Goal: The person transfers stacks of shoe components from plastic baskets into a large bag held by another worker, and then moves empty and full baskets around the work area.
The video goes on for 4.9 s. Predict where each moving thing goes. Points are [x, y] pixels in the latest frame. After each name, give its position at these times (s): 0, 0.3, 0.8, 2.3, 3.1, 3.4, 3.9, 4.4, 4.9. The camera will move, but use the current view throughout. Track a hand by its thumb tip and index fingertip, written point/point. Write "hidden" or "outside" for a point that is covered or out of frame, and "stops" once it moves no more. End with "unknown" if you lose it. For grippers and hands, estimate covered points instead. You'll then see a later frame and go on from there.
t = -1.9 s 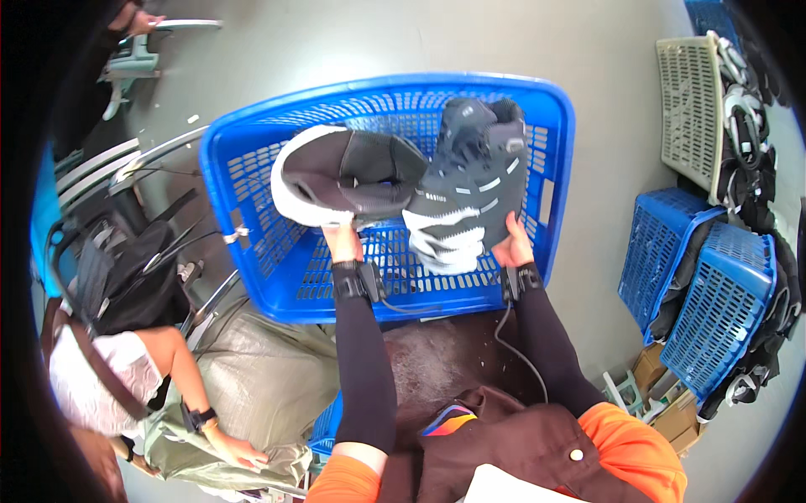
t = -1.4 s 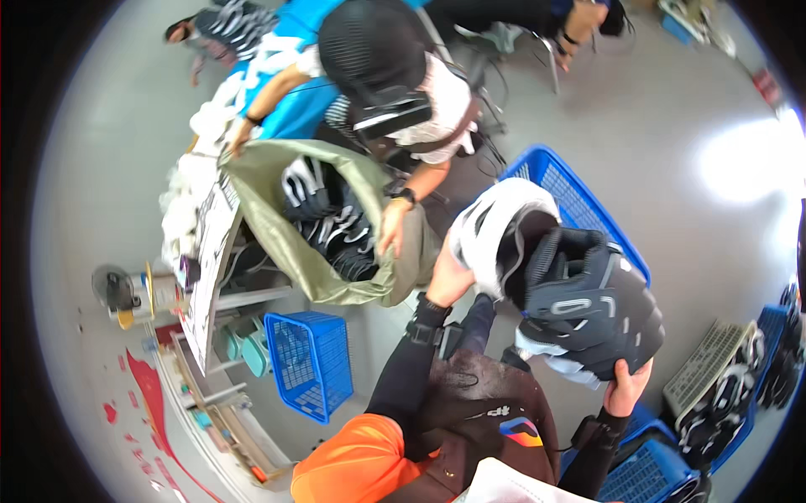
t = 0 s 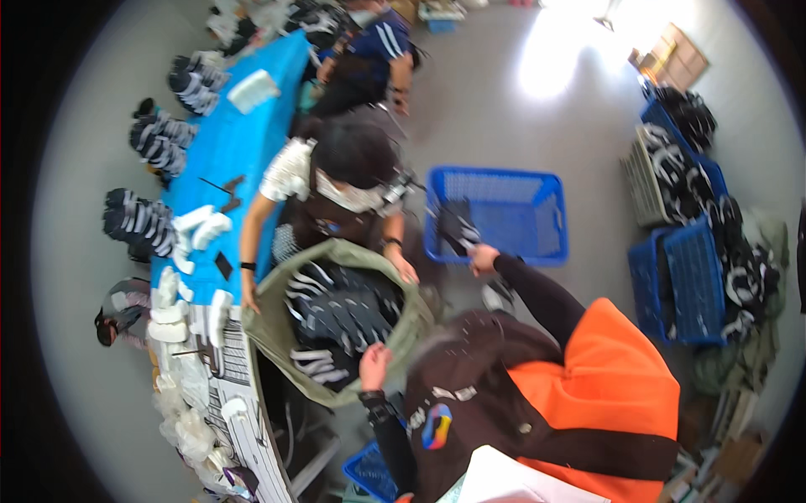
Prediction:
left hand: [385, 350]/[383, 343] [387, 345]/[380, 331] [382, 356]/[391, 333] [434, 382]/[435, 383] [396, 451]/[360, 428] [429, 444]/[427, 440] [414, 459]/[412, 453] [378, 470]/[377, 463] [347, 490]/[348, 483]
right hand: [473, 267]/[470, 265] [507, 237]/[497, 258] [527, 270]/[530, 274] [535, 259]/[537, 265] [532, 313]/[535, 316] [545, 334]/[545, 330] [493, 323]/[496, 325] [326, 424]/[321, 421] [267, 479]/[263, 475]

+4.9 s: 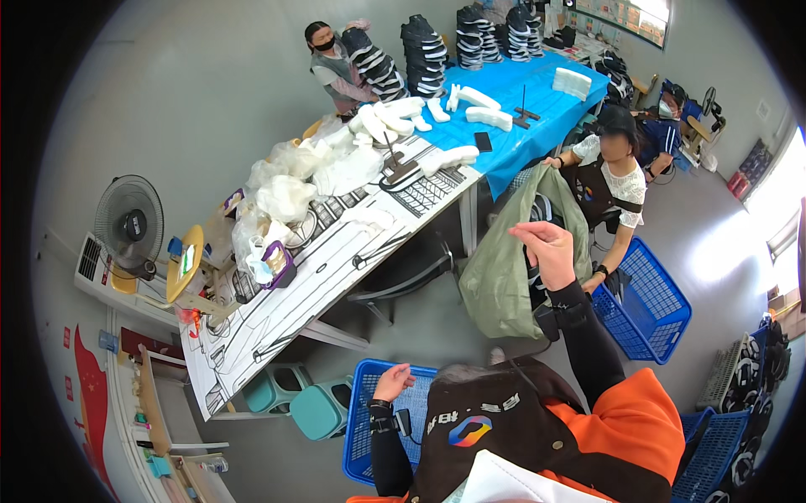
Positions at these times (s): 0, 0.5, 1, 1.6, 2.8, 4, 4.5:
green woven sack: [519, 258] [519, 258] [519, 258] [519, 258] [519, 258] [540, 256] [562, 215]
left hand: [409, 369]/[411, 366] [398, 324]/[400, 323] [407, 280]/[408, 281] [415, 241]/[417, 241] [402, 235]/[400, 245] [518, 281]/[514, 279] [477, 192]/[474, 188]
right hand: [524, 233]/[520, 228] [493, 195]/[491, 193] [488, 199]/[488, 200] [495, 202]/[496, 203] [495, 201]/[492, 203] [576, 305]/[579, 304] [623, 256]/[617, 252]

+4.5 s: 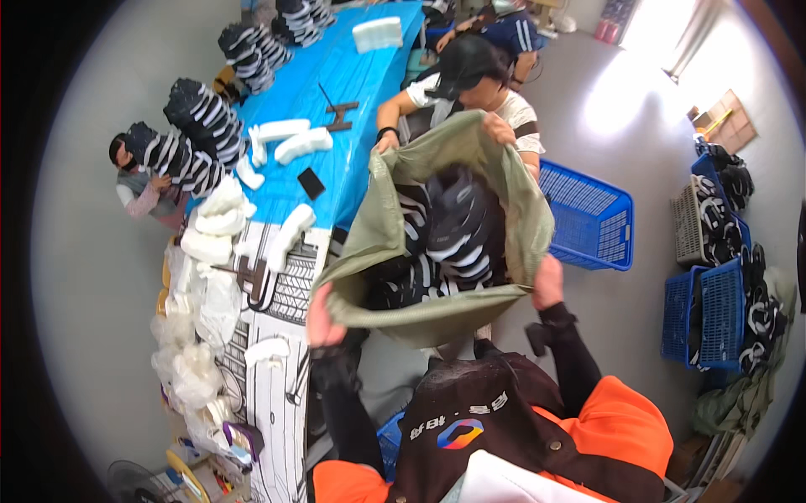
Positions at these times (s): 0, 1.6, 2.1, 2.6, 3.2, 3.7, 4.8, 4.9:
green woven sack: [441, 233] [431, 266] [423, 271] [414, 263] [413, 259] [403, 260] stops
tall stack of black and white shoe uppers: [176, 160] [176, 160] [176, 160] [176, 160] [173, 189] [192, 173] [347, 288] [347, 288]
left hand: [327, 307]/[322, 294] [340, 328]/[349, 326] [316, 317]/[325, 310] [315, 332]/[328, 326] [164, 177]/[139, 180] [171, 160]/[158, 161] [323, 288]/[322, 288] [321, 287]/[324, 286]
right hand: [544, 259]/[534, 256] [540, 286]/[541, 295] [547, 289]/[551, 298] [534, 289]/[544, 283] [525, 290]/[524, 282] [498, 270]/[492, 270] [504, 265]/[493, 265] [505, 265]/[494, 265]

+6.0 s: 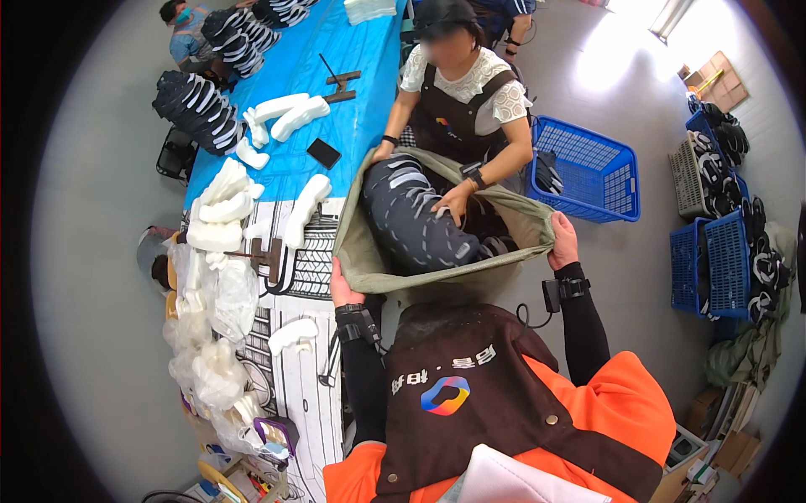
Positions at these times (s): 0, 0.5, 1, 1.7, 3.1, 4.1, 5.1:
green woven sack: [438, 226] [437, 228] [444, 219] [421, 231] [417, 225] [432, 223] [434, 231]
left hand: [334, 257]/[349, 248] [341, 271]/[358, 265] [341, 274]/[355, 270] [335, 301]/[344, 294] [349, 294]/[354, 284] [360, 288]/[365, 280] [330, 290]/[346, 279]
right hand: [553, 214]/[542, 211] [545, 227]/[537, 223] [558, 232]/[552, 226] [562, 223]/[558, 218] [548, 220]/[541, 222] [555, 220]/[548, 224] [565, 212]/[552, 211]

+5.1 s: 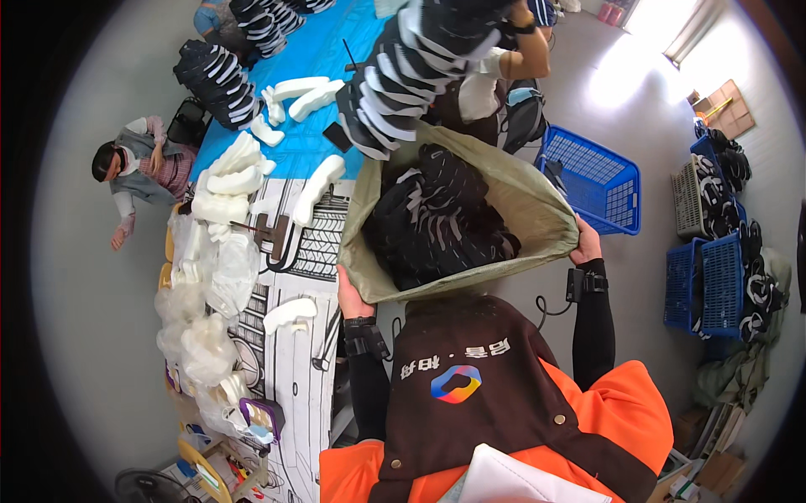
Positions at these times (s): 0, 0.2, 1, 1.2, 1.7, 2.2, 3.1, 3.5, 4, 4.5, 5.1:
green woven sack: [451, 216] [456, 223] [467, 223] [468, 224] [468, 225] [459, 228] [461, 230] [459, 223] [456, 228] stops
right hand: [576, 212]/[564, 210] [574, 208]/[567, 206] [598, 210]/[591, 205] [591, 209]/[584, 205] [594, 210]/[587, 207] [584, 207]/[576, 204] [584, 219]/[577, 215] [579, 219]/[573, 216] [559, 215]/[553, 215] [545, 213]/[541, 212] [544, 210]/[542, 209]

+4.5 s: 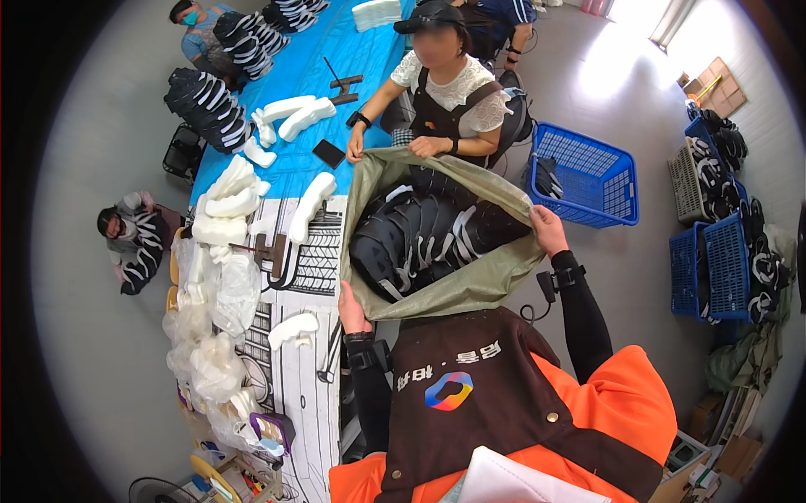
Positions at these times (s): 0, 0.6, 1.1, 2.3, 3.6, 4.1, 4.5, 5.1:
green woven sack: [438, 236] [437, 232] [427, 223] [432, 227] [435, 227] [449, 235] [451, 240] [444, 240]
left hand: [340, 281]/[353, 280] [339, 280]/[355, 279] [351, 281]/[355, 275] [356, 282]/[360, 276] [360, 281]/[348, 283] [329, 279]/[344, 272] [330, 285]/[347, 279] [327, 289]/[342, 285]
right hand: [531, 211]/[528, 211] [530, 208]/[529, 207] [534, 199]/[530, 201] [559, 204]/[553, 204] [557, 200]/[550, 200] [578, 193]/[569, 188] [574, 198]/[567, 192] [568, 205]/[560, 202]

